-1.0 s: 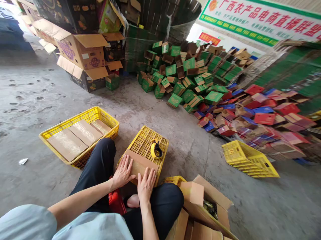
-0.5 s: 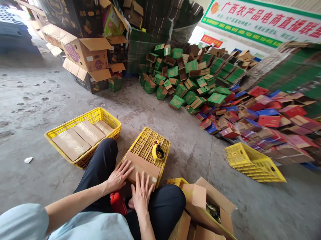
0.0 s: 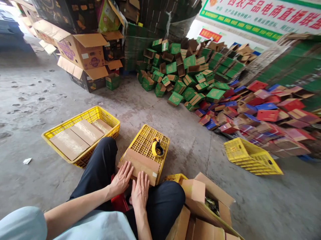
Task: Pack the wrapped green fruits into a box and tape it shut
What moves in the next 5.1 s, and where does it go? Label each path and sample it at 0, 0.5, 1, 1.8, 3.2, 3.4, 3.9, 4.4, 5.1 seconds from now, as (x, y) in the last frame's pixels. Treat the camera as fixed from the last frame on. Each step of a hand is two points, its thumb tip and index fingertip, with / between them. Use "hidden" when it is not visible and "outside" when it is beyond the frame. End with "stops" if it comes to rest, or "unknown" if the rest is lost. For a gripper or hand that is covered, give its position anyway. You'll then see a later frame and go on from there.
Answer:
left hand: (127, 181)/(133, 167) (123, 178)/(134, 167) (129, 180)/(137, 166) (142, 181)/(147, 166) (132, 163)/(132, 155) (134, 166)/(135, 157) (132, 170)/(136, 160) (133, 166)/(134, 157) (126, 173)/(128, 161)
right hand: (134, 181)/(139, 172) (136, 181)/(141, 171) (143, 177)/(148, 172) (144, 174)/(148, 166) (146, 170)/(149, 164) (147, 172)/(152, 165) (145, 172)/(151, 166) (136, 176)/(143, 168) (143, 181)/(149, 173)

